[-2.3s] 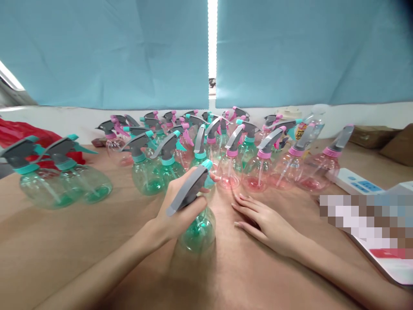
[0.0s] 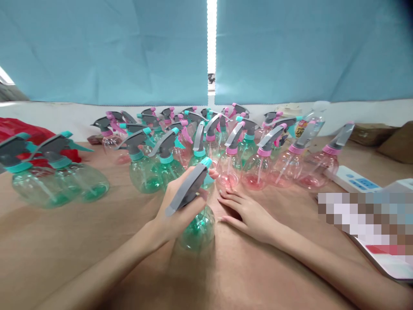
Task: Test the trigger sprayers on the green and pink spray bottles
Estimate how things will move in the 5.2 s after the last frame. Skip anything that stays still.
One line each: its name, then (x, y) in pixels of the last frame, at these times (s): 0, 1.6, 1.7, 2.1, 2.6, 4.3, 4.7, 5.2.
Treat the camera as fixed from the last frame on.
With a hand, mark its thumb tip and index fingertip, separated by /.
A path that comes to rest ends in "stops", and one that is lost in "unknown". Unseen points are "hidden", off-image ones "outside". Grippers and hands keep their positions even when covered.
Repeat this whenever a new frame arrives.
left hand: (203, 196)/(206, 191) (203, 199)/(214, 188) (204, 198)/(214, 184) (205, 196)/(214, 181) (206, 196)/(215, 178) (202, 198)/(212, 187) stops

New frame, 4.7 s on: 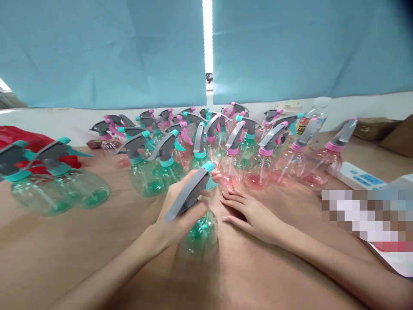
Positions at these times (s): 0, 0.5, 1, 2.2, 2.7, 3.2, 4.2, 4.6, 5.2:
left hand: (208, 202)/(214, 186) (207, 203)/(215, 187) (208, 203)/(213, 188) (206, 203)/(219, 190) (203, 206)/(210, 201) (209, 205)/(221, 183) (210, 202)/(212, 195) (210, 202)/(219, 189) unknown

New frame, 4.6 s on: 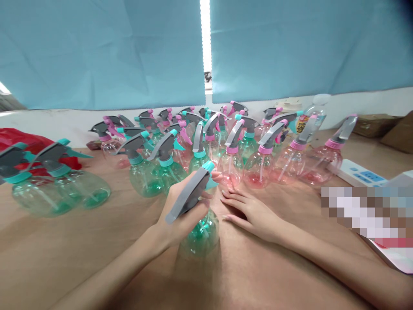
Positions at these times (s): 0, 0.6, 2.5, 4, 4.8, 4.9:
green spray bottle with grey and teal trigger: (199, 214) hidden (199, 216) (103, 191) (109, 178) (109, 178)
green spray bottle with grey and teal trigger: (142, 168) (142, 168) (142, 168) (134, 181) (138, 177) (139, 178)
right hand: (225, 219)/(219, 200) (225, 220)/(220, 200) (225, 219)/(220, 201) (125, 188)/(141, 174) (128, 186)/(145, 167) (130, 187)/(144, 169)

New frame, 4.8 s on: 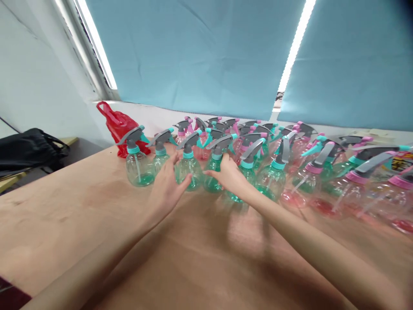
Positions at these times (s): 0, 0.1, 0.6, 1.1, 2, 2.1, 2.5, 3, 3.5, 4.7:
green spray bottle with grey and teal trigger: (216, 167) (217, 168) (219, 190) (307, 304) (405, 239) (407, 237) (398, 230) (380, 225) (384, 221) (383, 223)
left hand: (190, 173)/(181, 153) (186, 179)/(178, 159) (209, 197)/(197, 173) (283, 239)/(282, 210) (335, 215)/(350, 199) (337, 216)/(351, 201) (330, 215)/(334, 210) (325, 213)/(330, 189) (333, 216)/(342, 197) (325, 217)/(340, 201)
right hand: (207, 172)/(219, 160) (208, 174)/(219, 162) (210, 201)/(219, 184) outside/(247, 255) (321, 265)/(301, 224) (320, 265)/(302, 225) (310, 250)/(295, 220) (304, 243)/(286, 215) stops

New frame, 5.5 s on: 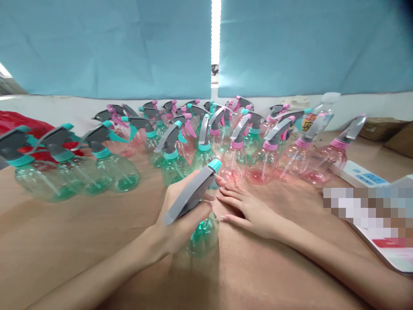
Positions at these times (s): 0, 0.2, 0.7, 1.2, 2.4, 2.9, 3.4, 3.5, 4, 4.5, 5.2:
left hand: (209, 203)/(221, 186) (208, 201)/(212, 196) (206, 201)/(212, 196) (211, 194)/(218, 174) (211, 194)/(219, 176) (209, 198)/(215, 196) (208, 199)/(207, 203) (209, 198)/(206, 201) (212, 194)/(225, 175) (211, 193)/(219, 186) (212, 191)/(222, 180)

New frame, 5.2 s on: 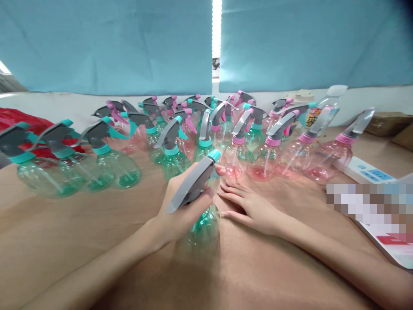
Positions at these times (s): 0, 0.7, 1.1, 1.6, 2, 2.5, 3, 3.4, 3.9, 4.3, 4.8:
left hand: (213, 187)/(223, 175) (211, 194)/(215, 192) (209, 195)/(207, 201) (211, 192)/(216, 186) (213, 188)/(220, 173) (213, 188)/(220, 175) (215, 187)/(220, 173) (211, 193)/(216, 187) (205, 193)/(209, 192) (210, 191)/(217, 173) (214, 210)/(212, 187)

